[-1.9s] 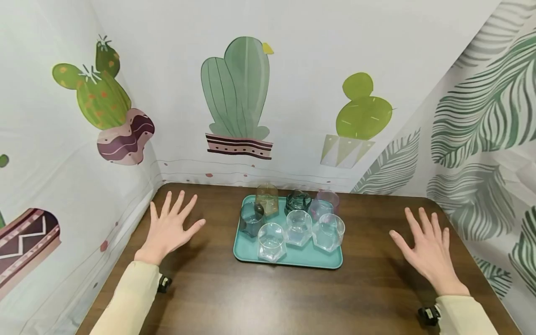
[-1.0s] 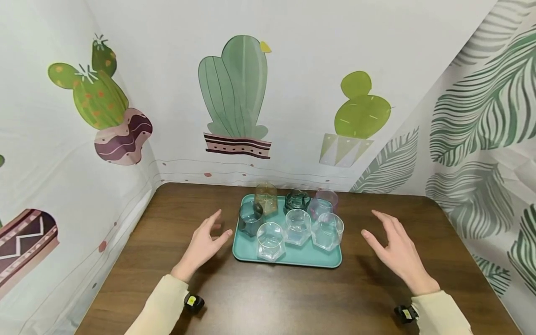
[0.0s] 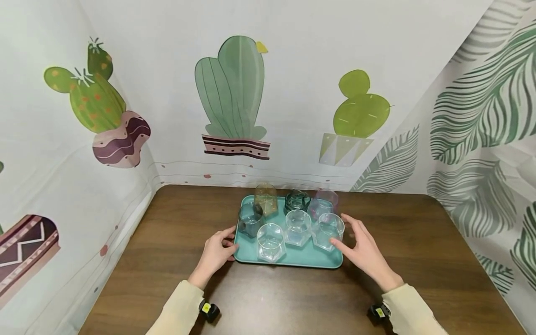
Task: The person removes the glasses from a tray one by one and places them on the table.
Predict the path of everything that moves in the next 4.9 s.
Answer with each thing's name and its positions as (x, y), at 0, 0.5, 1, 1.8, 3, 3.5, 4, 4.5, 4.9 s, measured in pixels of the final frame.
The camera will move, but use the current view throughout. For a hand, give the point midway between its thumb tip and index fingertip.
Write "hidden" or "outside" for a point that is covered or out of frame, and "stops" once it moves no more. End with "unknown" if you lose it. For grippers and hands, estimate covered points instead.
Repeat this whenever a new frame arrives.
clear faceted glass: (328, 232) (328, 232) (329, 232) (353, 228) (402, 213) (415, 208) (419, 204) stops
right hand: (338, 228) (333, 228) (332, 229) (358, 225) (409, 209) (423, 204) (428, 200) stops

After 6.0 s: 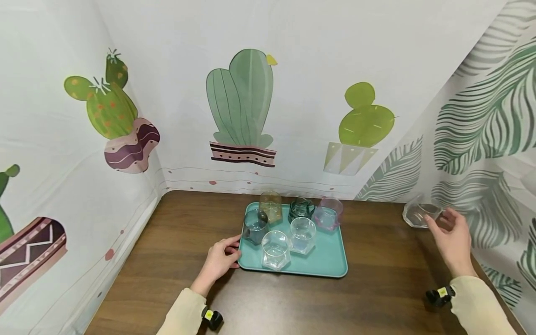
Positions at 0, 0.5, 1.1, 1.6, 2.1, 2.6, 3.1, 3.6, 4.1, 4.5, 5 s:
right hand: (441, 213) (429, 219) (403, 220) (379, 219) (360, 217) (348, 215) (339, 212) (335, 209) (333, 209) (333, 211) (337, 215)

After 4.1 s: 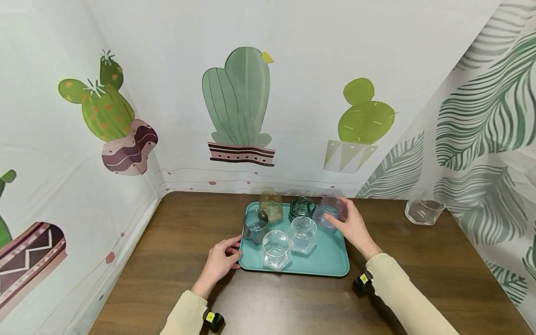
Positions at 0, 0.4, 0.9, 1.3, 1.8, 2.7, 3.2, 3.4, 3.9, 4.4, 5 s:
pink faceted glass: (330, 213) (331, 215) (336, 218) (346, 219) (369, 219) (392, 212) stops
right hand: (334, 207) (334, 210) (338, 213) (349, 214) (374, 212) (400, 204) (401, 204) (402, 206) (406, 206) (409, 208) (406, 212)

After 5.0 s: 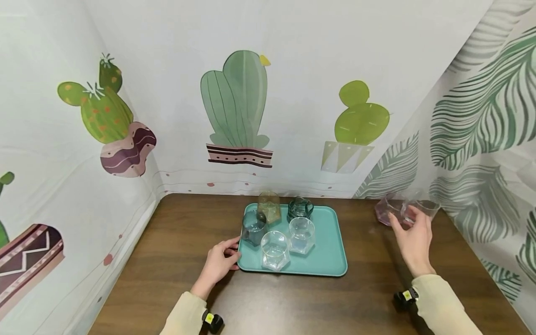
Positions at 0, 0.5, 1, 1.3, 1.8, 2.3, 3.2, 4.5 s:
clear faceted glass: (301, 235) (301, 235) (301, 235) (301, 235) (301, 235) (302, 234) (315, 239) (361, 215)
right hand: (402, 211) (374, 214) (344, 221) (328, 227) (307, 233) (304, 231) (318, 235) (366, 210)

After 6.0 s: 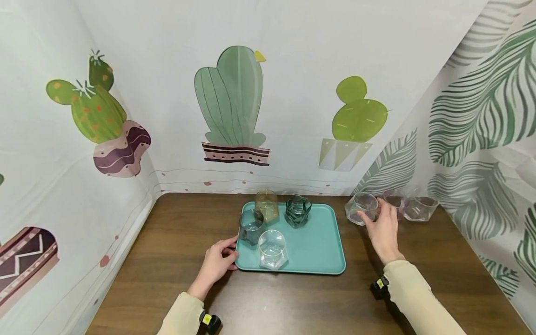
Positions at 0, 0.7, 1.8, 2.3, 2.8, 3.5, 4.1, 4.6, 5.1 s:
dark green glass: (297, 211) (297, 211) (297, 211) (297, 211) (298, 210) (299, 211) (308, 218) (324, 225) (347, 231)
right hand: (370, 207) (375, 207) (348, 210) (318, 209) (302, 206) (300, 206) (308, 216) (325, 223) (350, 227)

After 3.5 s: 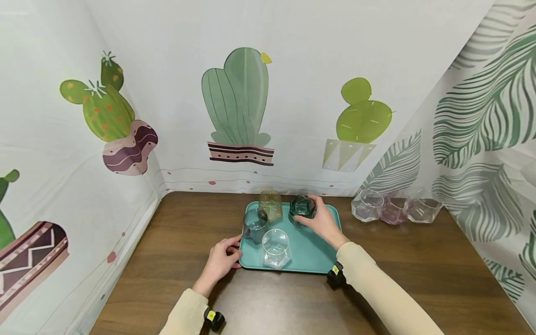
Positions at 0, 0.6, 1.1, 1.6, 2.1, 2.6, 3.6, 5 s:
dark green glass: (302, 210) (311, 218) (328, 225) (351, 231) (381, 235) (413, 239) (441, 238) (439, 232)
right hand: (304, 206) (312, 215) (329, 223) (353, 227) (385, 231) (420, 235) (451, 231) (442, 228)

